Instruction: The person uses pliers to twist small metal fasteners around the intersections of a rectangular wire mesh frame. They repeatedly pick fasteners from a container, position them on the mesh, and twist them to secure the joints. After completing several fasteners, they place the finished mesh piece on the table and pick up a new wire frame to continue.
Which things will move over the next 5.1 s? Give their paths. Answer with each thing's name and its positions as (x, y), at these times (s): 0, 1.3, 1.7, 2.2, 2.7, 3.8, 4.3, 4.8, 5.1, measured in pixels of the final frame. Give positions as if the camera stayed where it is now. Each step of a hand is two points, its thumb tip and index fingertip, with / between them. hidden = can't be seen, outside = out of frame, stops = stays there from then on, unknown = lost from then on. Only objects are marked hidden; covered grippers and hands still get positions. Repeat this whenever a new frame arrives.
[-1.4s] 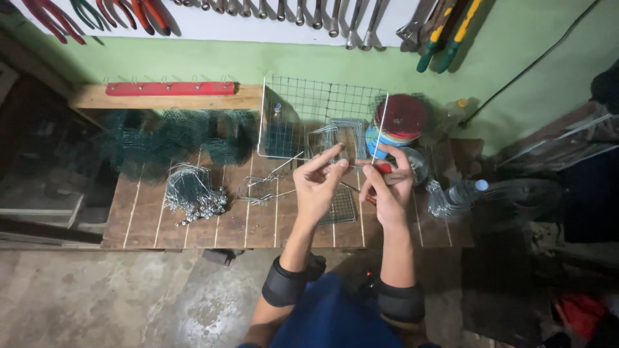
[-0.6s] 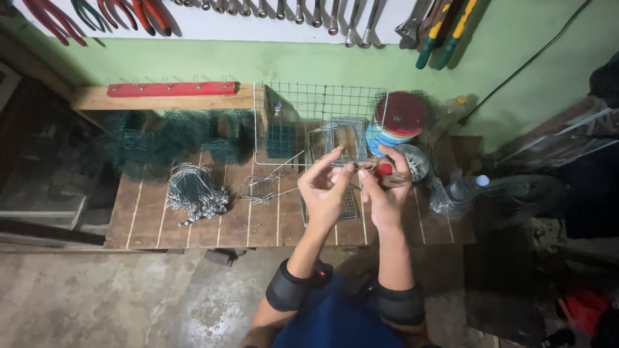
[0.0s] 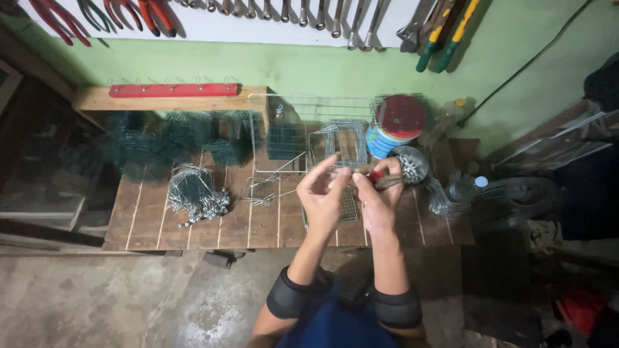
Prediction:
rectangular wire mesh panel: (317, 133) (322, 139) (336, 133) (334, 132) (335, 132) (331, 137) stops
red-handled pliers: (383, 180) (389, 183) (399, 184) (400, 182) (397, 184) (393, 185) stops
left hand: (347, 173)/(338, 156) (350, 178)/(341, 160) (352, 188)/(349, 157) (353, 186)/(349, 158) (354, 177)/(346, 156) (350, 177)/(346, 158) (348, 176)/(344, 158) (350, 177)/(350, 161) (350, 176)/(349, 159)
right hand: (356, 177)/(377, 169) (367, 180)/(380, 163) (376, 179)/(379, 162) (378, 177)/(383, 158) (376, 177)/(382, 159) (370, 179)/(377, 161) (368, 181)/(370, 165) (367, 178)/(367, 179) (367, 178)/(364, 178)

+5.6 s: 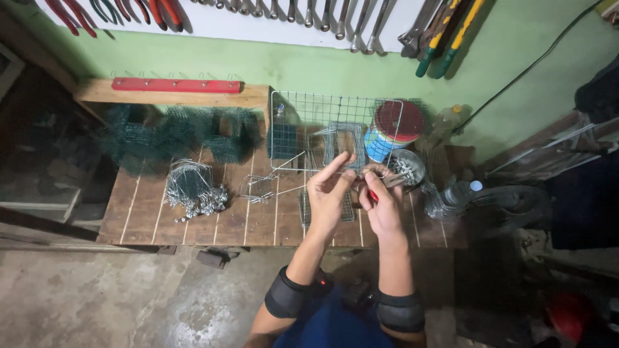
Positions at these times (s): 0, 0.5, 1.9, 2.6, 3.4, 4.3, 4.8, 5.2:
rectangular wire mesh panel: (334, 133) (329, 136) (333, 139) (324, 139) (347, 137) (395, 143) (418, 142) (457, 140)
red-handled pliers: (385, 185) (381, 184) (385, 192) (375, 192) (391, 183) (442, 198) (471, 194) (503, 198)
left hand: (351, 173)/(347, 153) (344, 173)/(337, 154) (348, 180)/(339, 157) (333, 179)/(331, 158) (356, 176)/(353, 156) (406, 186)/(401, 165) (432, 190)/(430, 165) (436, 184)/(438, 165)
right hand: (371, 174)/(367, 171) (362, 179)/(359, 176) (363, 183)/(362, 183) (353, 183)/(352, 183) (370, 182)/(370, 185) (421, 191)/(421, 188) (456, 182)/(454, 188) (491, 182)/(485, 188)

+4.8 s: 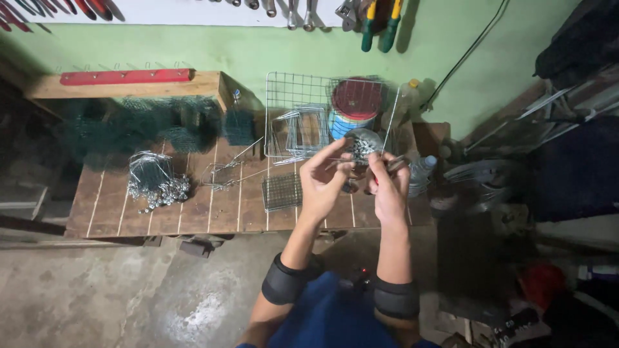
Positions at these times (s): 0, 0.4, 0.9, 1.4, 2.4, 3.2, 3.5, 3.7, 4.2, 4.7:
rectangular wire mesh panel: (331, 118) (366, 112) (382, 123) (386, 128) (376, 132) (367, 135) (365, 137) (363, 137) (362, 134) (353, 137)
red-handled pliers: (388, 168) (419, 170) (417, 176) (413, 179) (397, 182) (387, 187) (385, 187) (385, 186) (382, 186) (379, 186)
left hand: (347, 166)/(343, 140) (346, 159)/(345, 140) (355, 161)/(349, 136) (363, 166)/(354, 143) (359, 177)/(354, 156) (353, 181)/(336, 159) (352, 178)/(336, 161) (351, 177)/(336, 163) (347, 179)/(334, 155) (335, 176)/(324, 161)
right hand: (373, 157)/(372, 163) (406, 155)/(401, 161) (388, 176)/(396, 163) (389, 175)/(402, 169) (391, 167)/(385, 166) (377, 173)/(372, 169) (365, 177)/(363, 176) (362, 177)/(360, 178) (367, 172)/(367, 177) (363, 175)/(358, 176)

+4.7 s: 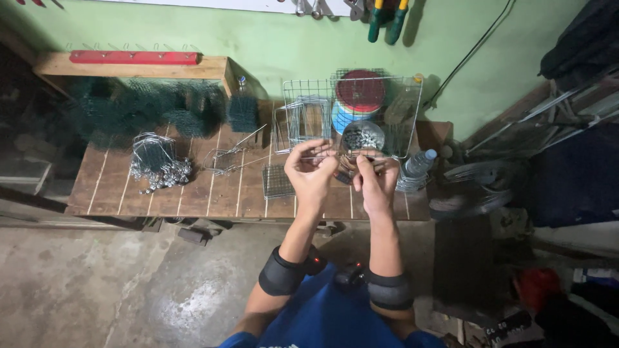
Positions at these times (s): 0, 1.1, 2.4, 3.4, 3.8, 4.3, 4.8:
rectangular wire mesh panel: (351, 118) (369, 113) (396, 116) (391, 114) (386, 115) (381, 115) (379, 113)
left hand: (332, 156)/(322, 141) (351, 162)/(343, 134) (349, 163)/(349, 143) (341, 164)/(341, 142) (337, 163)/(337, 143) (335, 170)/(333, 140) (330, 163)/(331, 143)
right hand: (359, 157)/(355, 158) (370, 153)/(367, 155) (359, 166)/(361, 162) (365, 159)/(356, 166) (359, 159)/(351, 163) (356, 159)/(348, 159) (356, 156)/(350, 152)

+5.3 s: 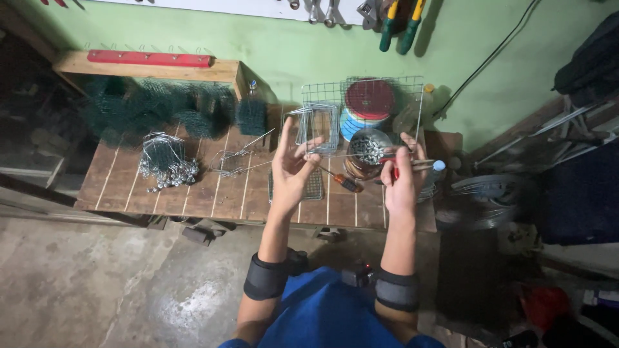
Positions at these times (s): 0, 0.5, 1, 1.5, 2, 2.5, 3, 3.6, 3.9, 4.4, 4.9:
rectangular wire mesh panel: (361, 118) (341, 121) (332, 155) (328, 179) (309, 179) (300, 165) (308, 160) (295, 174) (295, 185) (296, 181) (293, 175)
red-handled pliers: (408, 167) (398, 167) (383, 165) (374, 169) (344, 166) (331, 173) (354, 164) (327, 180) (326, 192) (320, 198) (315, 193)
left hand: (317, 156)/(289, 118) (296, 151)/(278, 130) (279, 154)/(280, 144) (281, 167)/(277, 149) (290, 161)/(272, 138) (296, 160)/(284, 136) (284, 172)/(264, 148) (266, 189)/(266, 174) (272, 202)/(269, 186) (279, 199)/(276, 185) (274, 194)/(274, 179)
right hand: (404, 149)/(404, 137) (385, 156)/(383, 146) (366, 162)/(366, 160) (365, 173)/(357, 157) (329, 162)/(330, 148) (325, 175)/(320, 165) (342, 164)/(350, 147) (315, 183)/(326, 173) (314, 195)/(319, 187) (320, 199)/(317, 185) (312, 194)/(311, 177)

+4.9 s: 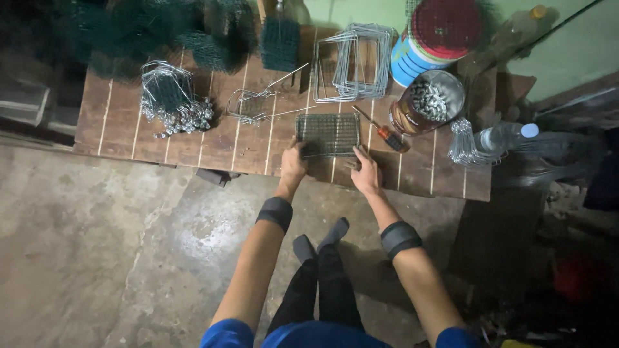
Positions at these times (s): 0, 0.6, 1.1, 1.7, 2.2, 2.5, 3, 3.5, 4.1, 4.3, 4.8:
rectangular wire mesh panel: (328, 136) (331, 144) stops
red-handled pliers: (357, 164) (359, 168) (358, 168) (361, 169) (360, 170) (361, 170) (369, 177) (378, 172) stops
left hand: (306, 161)/(308, 143) (298, 160)/(304, 149) (304, 159)/(301, 148) (312, 171)/(305, 151) (310, 170)/(303, 156) (309, 174)/(301, 152) (298, 177)/(289, 164) (293, 182)/(292, 173) (298, 183)/(297, 176) (296, 179)/(297, 174) (296, 201)/(284, 169)
right hand: (353, 165)/(354, 145) (351, 167)/(359, 161) (349, 168)/(363, 153) (350, 170)/(364, 154) (349, 171)/(366, 154) (348, 175)/(373, 151) (359, 181)/(374, 163) (376, 180)/(379, 174) (356, 191)/(384, 166) (352, 192)/(383, 165) (364, 180)/(376, 167)

